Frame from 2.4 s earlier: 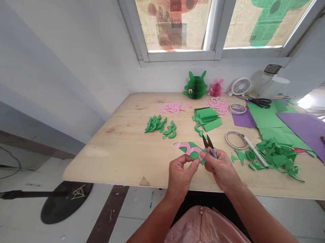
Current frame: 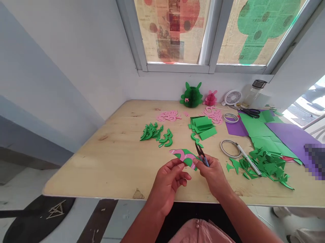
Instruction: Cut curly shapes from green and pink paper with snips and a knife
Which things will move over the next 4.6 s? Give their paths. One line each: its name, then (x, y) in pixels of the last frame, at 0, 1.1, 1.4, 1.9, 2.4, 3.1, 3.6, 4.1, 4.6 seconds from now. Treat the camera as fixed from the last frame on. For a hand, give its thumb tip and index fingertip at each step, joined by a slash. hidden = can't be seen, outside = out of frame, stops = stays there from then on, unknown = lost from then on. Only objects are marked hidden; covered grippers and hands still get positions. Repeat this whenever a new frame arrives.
green paper with pink curly template: (186, 157) (182, 159) (183, 159) (181, 158) (179, 158) (176, 154) stops
blue-handled thread snips: (202, 155) (200, 160) (200, 159) (200, 159) (201, 155) (192, 165) stops
left hand: (188, 165)/(184, 162) (186, 161)/(183, 163) (185, 161)/(183, 163) (186, 161)/(182, 164) (182, 159)/(178, 162) (177, 155)/(173, 159) (176, 155)/(173, 157) stops
right hand: (192, 160)/(198, 167) (191, 163)/(195, 171) (191, 163)/(195, 171) (191, 163)/(195, 171) (195, 160)/(193, 162) (195, 167)/(190, 179) (194, 166)/(189, 177) (194, 164)/(189, 176) (193, 164)/(187, 176)

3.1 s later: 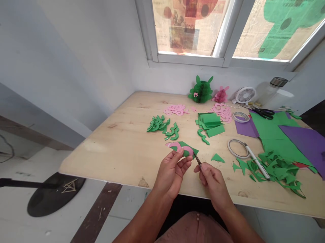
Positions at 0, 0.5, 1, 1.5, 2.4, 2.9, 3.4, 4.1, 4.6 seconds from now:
blue-handled thread snips: (199, 161) (198, 160) (197, 160) (196, 160) (197, 162) (195, 163) (207, 158) (207, 154) (210, 155)
left hand: (185, 150)/(180, 154) (183, 150)/(180, 152) (183, 148)/(180, 150) (184, 148)/(180, 151) (180, 150)/(180, 150) (181, 148)/(179, 150) (183, 148)/(179, 151) (191, 150)/(183, 156) (193, 151)/(185, 157)
right hand: (202, 164)/(195, 175) (201, 162)/(195, 173) (201, 161)/(194, 172) (199, 161)/(192, 171) (199, 161)/(191, 172) (198, 162)/(190, 174) (198, 159)/(195, 161) (195, 154)/(201, 165) (198, 156)/(204, 167)

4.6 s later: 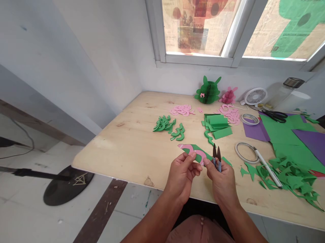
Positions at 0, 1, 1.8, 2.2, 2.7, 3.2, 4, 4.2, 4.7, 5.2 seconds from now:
green paper with pink curly template: (195, 153) (197, 156) (197, 156) (197, 157) (197, 158) (197, 159) (196, 160) (193, 157) (189, 152) (191, 153)
blue-handled thread snips: (217, 158) (219, 161) (220, 162) (221, 162) (221, 163) (222, 163) (221, 164) (220, 164) (210, 172) (206, 170)
left hand: (200, 154)/(192, 159) (190, 150)/(186, 155) (190, 149)/(188, 153) (190, 150)/(189, 154) (190, 151)/(188, 154) (193, 157)/(191, 158) (210, 168)/(205, 173) (205, 163)/(200, 168) (201, 157)/(196, 160) (200, 158)/(196, 162)
right hand: (204, 159)/(210, 170) (206, 162)/(217, 174) (207, 163)/(217, 174) (208, 163)/(216, 175) (208, 163)/(216, 176) (208, 164)/(217, 177) (208, 165)/(214, 175) (219, 166)/(211, 169) (213, 171)/(203, 180) (210, 172)/(201, 182)

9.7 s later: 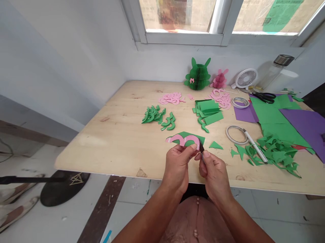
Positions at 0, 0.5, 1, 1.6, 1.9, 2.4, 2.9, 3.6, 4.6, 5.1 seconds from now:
green paper with pink curly template: (186, 140) (186, 139) (186, 139) (185, 139) (185, 138) (177, 138) (179, 146) (185, 149) (181, 148) (175, 145)
blue-handled thread snips: (202, 151) (202, 151) (202, 150) (202, 150) (202, 150) (205, 159) (207, 144) (206, 144) (207, 142) (196, 158)
left hand: (199, 145)/(196, 147) (199, 144)/(196, 148) (198, 144)/(195, 147) (198, 145)/(195, 146) (198, 145)/(194, 146) (188, 142)/(186, 145) (191, 152)/(191, 152) (197, 157)/(198, 156) (189, 146)/(186, 150) (184, 143)/(180, 145)
right hand: (206, 151)/(198, 161) (206, 150)/(197, 160) (205, 150)/(198, 161) (205, 151)/(197, 162) (204, 152)/(197, 163) (206, 157)/(198, 165) (197, 148)/(196, 147) (193, 150)/(196, 155) (206, 146)/(200, 150) (199, 157)/(192, 170)

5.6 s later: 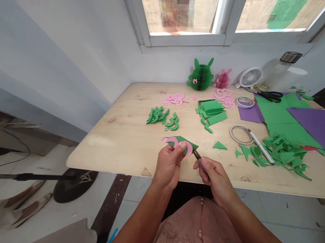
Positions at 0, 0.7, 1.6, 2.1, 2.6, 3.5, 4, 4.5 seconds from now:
green paper with pink curly template: (181, 144) (182, 145) (183, 144) (184, 144) (185, 144) (186, 144) stops
blue-handled thread snips: (198, 158) (199, 155) (200, 154) (200, 153) (201, 153) stops
left hand: (189, 143)/(185, 146) (191, 144)/(186, 146) (191, 142)/(188, 143) (192, 143)/(189, 146) (193, 143)/(191, 147) (195, 144)/(190, 149) (196, 144)/(193, 149) (197, 144)/(194, 149)
right hand: (202, 157)/(195, 171) (201, 154)/(194, 165) (201, 154)/(196, 164) (202, 155)/(197, 165) (202, 154)/(197, 164) (204, 154)/(199, 165) stops

